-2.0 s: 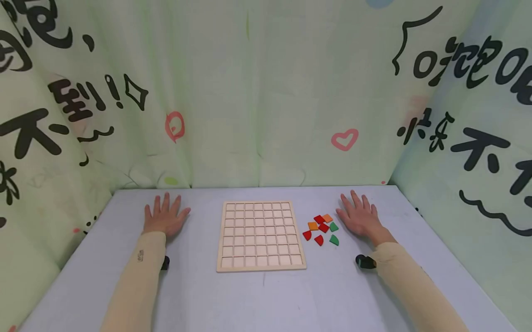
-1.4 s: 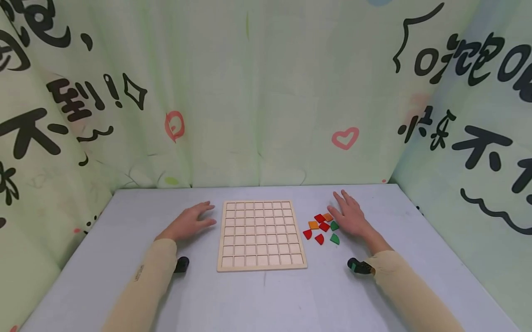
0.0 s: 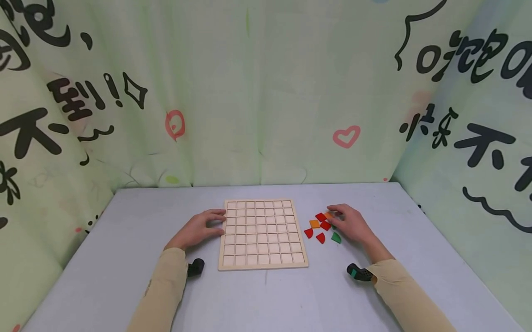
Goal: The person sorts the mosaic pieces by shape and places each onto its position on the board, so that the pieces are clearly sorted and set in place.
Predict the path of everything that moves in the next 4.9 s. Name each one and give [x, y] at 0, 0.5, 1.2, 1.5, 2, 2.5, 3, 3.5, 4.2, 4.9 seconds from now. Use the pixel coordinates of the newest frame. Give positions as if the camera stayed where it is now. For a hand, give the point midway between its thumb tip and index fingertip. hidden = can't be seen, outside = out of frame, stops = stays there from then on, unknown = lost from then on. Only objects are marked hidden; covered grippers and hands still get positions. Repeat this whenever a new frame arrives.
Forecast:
red square tile: [321, 217] [321, 217] [319, 216] [319, 214] [319, 212] [319, 212] [314, 207] [298, 206] [281, 210] [261, 213]
right hand: [333, 212] [328, 213] [325, 213] [324, 211] [323, 211] [323, 211] [316, 207] [301, 207] [287, 208] [269, 211]

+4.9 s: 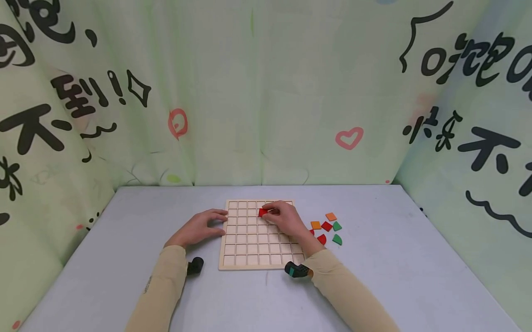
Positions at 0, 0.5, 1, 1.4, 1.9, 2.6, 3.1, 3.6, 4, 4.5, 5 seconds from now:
red square tile: [263, 213] [257, 216] [253, 218] stops
right hand: [270, 211] [264, 214] [259, 217] [259, 218] [259, 218] [260, 218] [260, 217] [261, 216] [265, 215] [283, 211] [300, 211]

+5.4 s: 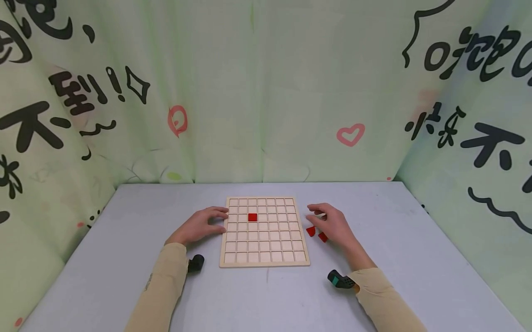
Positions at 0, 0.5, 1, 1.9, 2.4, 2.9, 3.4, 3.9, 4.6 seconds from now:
yellow-orange square tile: [317, 222] [317, 222] [316, 221] [316, 219] [315, 219] [312, 212] [301, 210] [290, 207] [286, 209]
right hand: [314, 211] [323, 217] [322, 219] [321, 218] [320, 218] [318, 210] [308, 208] [297, 206] [293, 208]

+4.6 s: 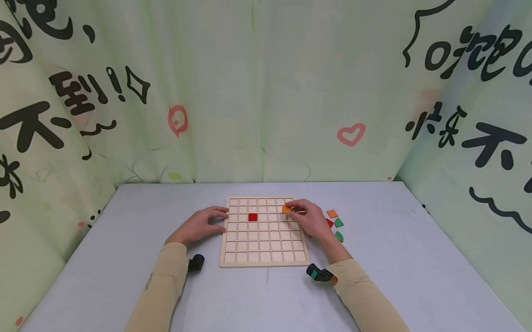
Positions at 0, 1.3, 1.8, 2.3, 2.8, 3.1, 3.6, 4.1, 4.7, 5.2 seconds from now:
yellow-orange square tile: [286, 209] [270, 217] [266, 216] stops
right hand: [293, 208] [276, 216] stops

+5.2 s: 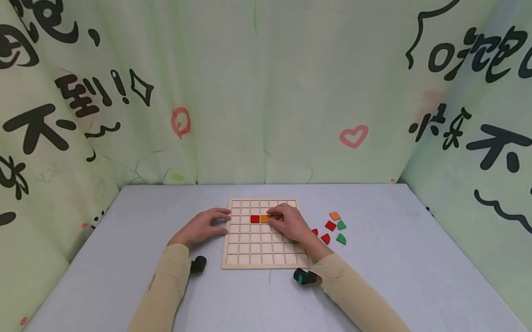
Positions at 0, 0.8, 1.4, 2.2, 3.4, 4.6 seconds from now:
right hand: [275, 216] [287, 212] [308, 211] [338, 207] [339, 213] [339, 212]

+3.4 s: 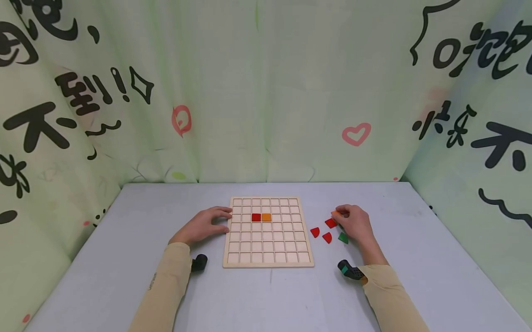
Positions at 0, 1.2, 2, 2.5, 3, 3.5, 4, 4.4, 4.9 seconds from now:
orange square tile: [336, 213] [335, 212] [332, 210] [318, 209] [303, 210] [291, 213] [284, 216] [280, 216] [278, 217]
right hand: [341, 211] [341, 210] [337, 208] [323, 207] [308, 208] [295, 212] [288, 214] [284, 214] [284, 215]

